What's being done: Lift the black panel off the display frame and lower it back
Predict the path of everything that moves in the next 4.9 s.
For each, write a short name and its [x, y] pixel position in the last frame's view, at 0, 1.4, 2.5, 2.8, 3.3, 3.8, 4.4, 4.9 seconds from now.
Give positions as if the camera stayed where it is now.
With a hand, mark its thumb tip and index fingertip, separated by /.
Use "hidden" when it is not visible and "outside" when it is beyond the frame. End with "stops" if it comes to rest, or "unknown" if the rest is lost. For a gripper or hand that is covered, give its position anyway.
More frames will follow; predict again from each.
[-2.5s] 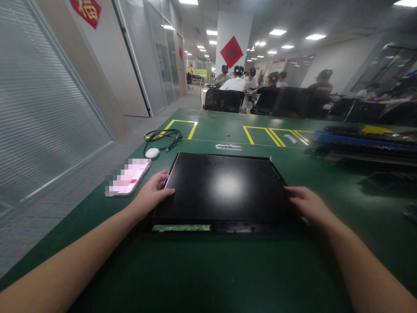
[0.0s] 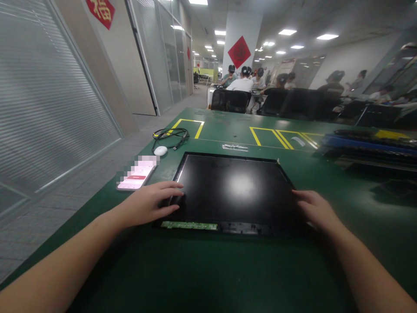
left hand: [176, 207]/[185, 198] [173, 187]/[169, 170] [174, 188]/[173, 174] [175, 187]/[174, 174] [178, 188]/[177, 175] [181, 190]/[179, 175] [181, 188]/[180, 177] [180, 186]/[179, 177]

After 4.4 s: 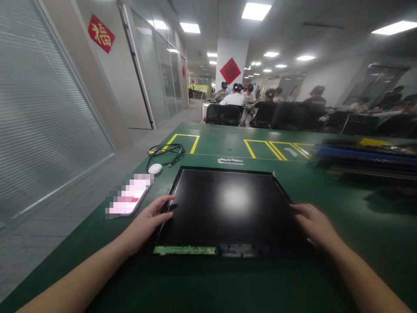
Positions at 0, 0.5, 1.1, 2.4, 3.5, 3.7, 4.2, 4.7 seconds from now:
black flat panel: [227, 205] [226, 205] [226, 205] [224, 202] [225, 202] [226, 202] [229, 199] [240, 197]
left hand: [176, 210]/[176, 197] [175, 207]/[175, 197] [173, 207]/[174, 197] [174, 204]/[172, 193] [164, 215]/[173, 195] [163, 215]/[173, 193] [164, 216]/[175, 192] [162, 217]/[174, 189]
right hand: [298, 214]/[288, 207] [296, 213]/[286, 207] [295, 213]/[285, 206] [291, 210]/[283, 206] [293, 212]/[283, 206] [291, 208]/[285, 200] [291, 207]/[284, 199] [310, 200]/[303, 188]

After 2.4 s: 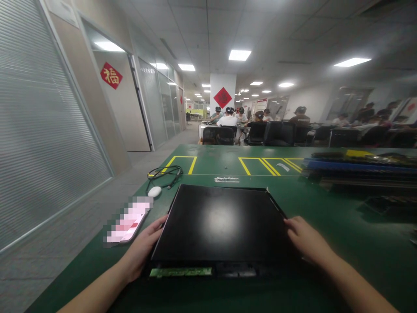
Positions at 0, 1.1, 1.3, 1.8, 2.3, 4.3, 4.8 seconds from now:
black flat panel: [222, 222] [223, 221] [224, 221] [227, 218] [237, 215] [317, 203] [314, 203]
left hand: [173, 227]/[172, 216] [164, 238]/[172, 218] [164, 239]/[172, 216] [164, 239]/[174, 214] [162, 241]/[173, 211] [181, 291]/[200, 262] unknown
right hand: [290, 226]/[282, 222] [292, 228]/[282, 222] [288, 224]/[283, 216] [288, 222]/[282, 215] [303, 214]/[297, 203] [333, 226]/[342, 224] [330, 226]/[338, 222]

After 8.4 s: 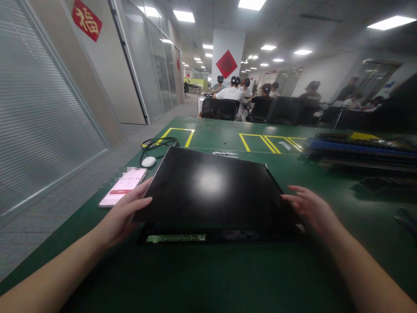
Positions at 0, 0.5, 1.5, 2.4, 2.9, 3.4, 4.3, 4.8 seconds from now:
left hand: [155, 195]/[163, 177] [162, 200]/[167, 182] [162, 198]/[167, 184] [162, 202]/[166, 185] [165, 200]/[167, 187] [167, 202]/[168, 187] [166, 201]/[167, 186] [164, 201]/[166, 188]
right hand: [294, 193]/[290, 188] [293, 193]/[290, 191] [284, 197]/[282, 198] [285, 199]/[281, 199] [286, 199]/[282, 199] [287, 201]/[282, 194] [286, 205]/[278, 198] [287, 205]/[278, 198]

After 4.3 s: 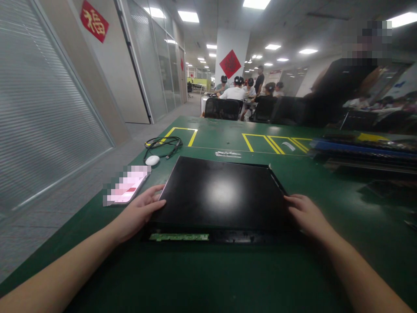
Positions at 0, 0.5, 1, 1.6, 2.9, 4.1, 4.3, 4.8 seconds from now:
left hand: [169, 199]/[171, 185] [167, 200]/[169, 187] [168, 205]/[170, 193] [168, 205]/[170, 193] [165, 223]/[173, 203] [164, 225]/[176, 214] [165, 209]/[172, 201] [163, 204]/[165, 191]

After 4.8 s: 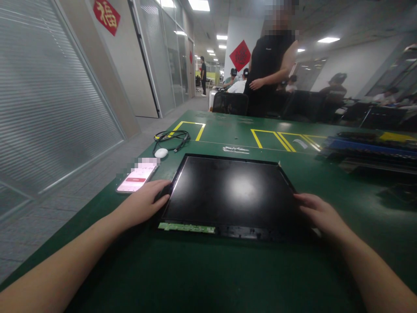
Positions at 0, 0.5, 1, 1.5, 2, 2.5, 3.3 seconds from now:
left hand: [171, 195]/[173, 183] [170, 195]/[173, 186] [168, 195]/[173, 184] [167, 185]/[170, 177] [167, 181]/[164, 177] [179, 191]/[165, 175] [169, 186]/[176, 176]

